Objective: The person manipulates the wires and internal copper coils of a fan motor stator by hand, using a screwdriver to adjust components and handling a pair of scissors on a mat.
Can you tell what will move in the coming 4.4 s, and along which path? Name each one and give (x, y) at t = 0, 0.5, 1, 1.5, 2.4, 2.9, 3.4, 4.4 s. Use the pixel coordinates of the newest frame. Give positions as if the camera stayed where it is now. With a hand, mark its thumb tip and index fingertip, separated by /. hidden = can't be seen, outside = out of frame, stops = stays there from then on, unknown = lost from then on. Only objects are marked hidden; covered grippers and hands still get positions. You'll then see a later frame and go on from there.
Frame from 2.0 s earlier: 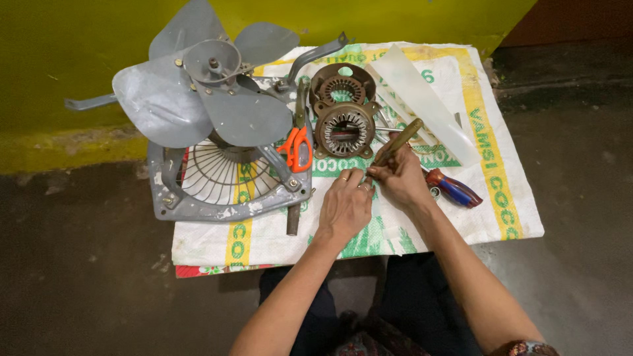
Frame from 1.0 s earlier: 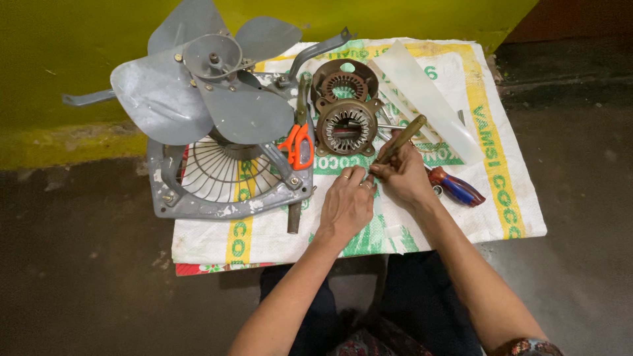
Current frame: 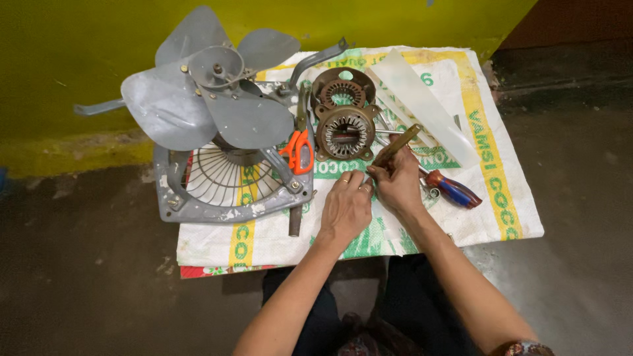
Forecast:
flat brown-handled knife: (394, 148) (409, 158) (403, 170) (398, 172) (396, 174) (393, 175) (393, 175) (405, 176)
left hand: (364, 196)/(368, 185) (361, 186)/(362, 161) (362, 177)/(358, 164) (361, 177)/(359, 169) (360, 176)/(360, 162) (357, 176)/(360, 164) stops
right hand: (372, 167)/(380, 156) (378, 168)/(382, 162) (375, 168)/(379, 171) (371, 170)/(375, 169) (371, 172)/(371, 172) (370, 174)/(373, 174) (372, 174)/(374, 174) (377, 169)/(377, 166)

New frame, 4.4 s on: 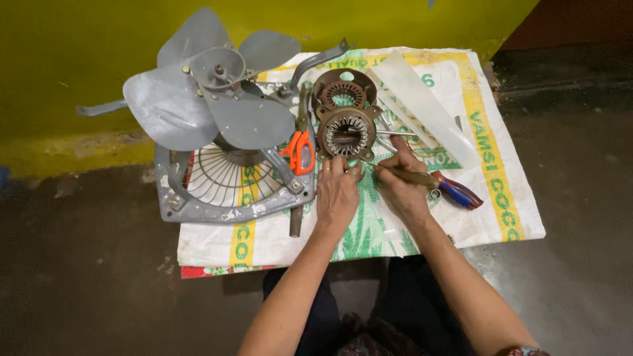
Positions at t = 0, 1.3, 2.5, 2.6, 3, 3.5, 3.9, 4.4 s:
flat brown-handled knife: (405, 175) (402, 145) (410, 153) stops
left hand: (355, 176)/(359, 165) (352, 171)/(353, 171) (360, 163)/(358, 164) (359, 161)/(358, 163) stops
right hand: (377, 168)/(377, 165) (382, 151)/(390, 169) (366, 169)/(365, 168) (364, 173)/(364, 164) (363, 175)/(364, 159) (361, 175)/(364, 164) (363, 176)/(364, 163) (364, 177)/(365, 169)

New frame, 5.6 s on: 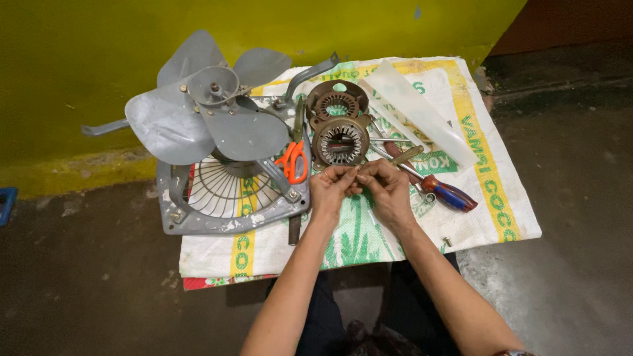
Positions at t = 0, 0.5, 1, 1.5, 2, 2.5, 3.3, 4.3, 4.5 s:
motor stator with white slot liners: (341, 141) (341, 141) (341, 141) (345, 143) (345, 146) (343, 158) stops
left hand: (354, 170)/(355, 169) (354, 170)/(353, 169) (359, 173)/(360, 172) (363, 125)/(353, 114) (377, 142)/(354, 129) (376, 134)/(349, 140) (378, 137)/(354, 145) stops
right hand: (360, 178)/(359, 179) (356, 180)/(358, 175) (361, 182)/(362, 180) (360, 179)/(364, 181) (357, 181)/(364, 181) (361, 182)/(364, 180) (359, 181)/(362, 179) (354, 185)/(357, 185) (348, 187)/(359, 181)

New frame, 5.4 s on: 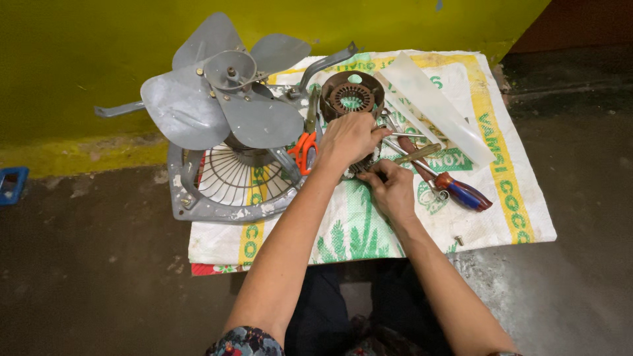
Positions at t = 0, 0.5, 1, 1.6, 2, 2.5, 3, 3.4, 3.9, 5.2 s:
motor stator with white slot liners: (353, 152) (354, 153) (355, 154) (357, 154) (356, 155) (355, 154) (356, 154) (356, 153) (357, 155) (353, 138)
left hand: (390, 131)/(366, 137) (392, 130)/(369, 135) (391, 131)/(368, 137) (399, 133)/(370, 144) (399, 129)/(365, 141) (398, 129)/(363, 143) (399, 130)/(364, 140) (400, 130)/(361, 141) (400, 133)/(362, 142) (385, 137)/(353, 120)
right hand: (364, 175)/(370, 174) (368, 174)/(372, 172) (366, 173)/(374, 176) (370, 170)/(376, 174) (368, 172)/(377, 175) (366, 175)/(377, 175) (371, 172)/(376, 174) (366, 174)/(376, 174) (366, 175)/(377, 176) (390, 156)/(396, 151)

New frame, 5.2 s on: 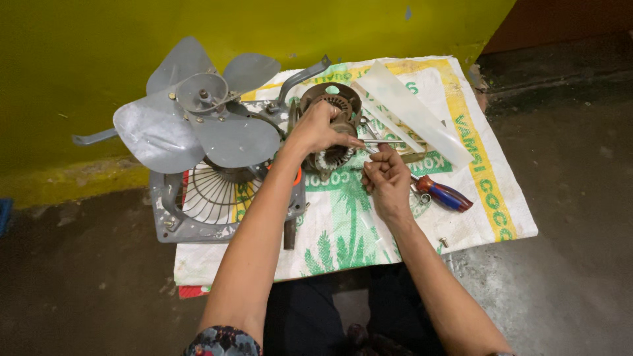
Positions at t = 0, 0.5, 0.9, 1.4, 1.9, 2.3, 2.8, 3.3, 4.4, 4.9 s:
small translucent insulation piece: hidden hidden hidden hidden hidden hidden (353, 198) (352, 179) stops
left hand: (359, 147)/(327, 131) (357, 132)/(340, 117) (369, 120)/(341, 125) (360, 113)/(335, 129) (340, 141)/(328, 134) (338, 190)/(335, 172) (352, 198)/(344, 193) (353, 185)/(353, 186) stops
right hand: (366, 165)/(371, 159) (365, 165)/(369, 160) (366, 165)/(367, 159) (390, 154)/(380, 154) (360, 242)/(348, 216) (367, 182)/(357, 180) (357, 200)/(358, 188) (359, 180)/(361, 177) (353, 187)/(355, 186) (353, 183)/(352, 180)

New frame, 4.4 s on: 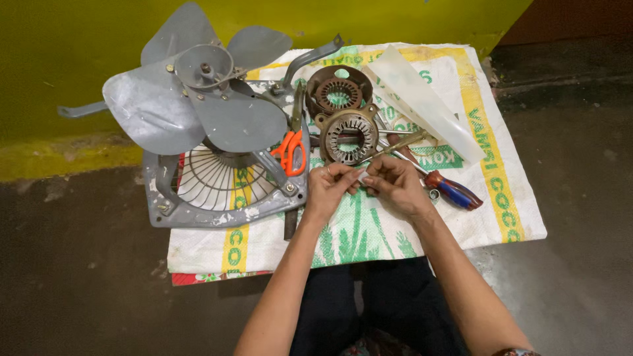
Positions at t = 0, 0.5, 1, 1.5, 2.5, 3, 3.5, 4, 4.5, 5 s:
right hand: (365, 180)/(368, 179) (366, 176)/(365, 173) (366, 177)/(365, 175) (366, 180)/(366, 179) (369, 179)/(363, 176) (363, 176)/(369, 181) (371, 168)/(370, 171) (372, 167)/(372, 171) (368, 176)/(366, 172) (366, 180)/(365, 174)

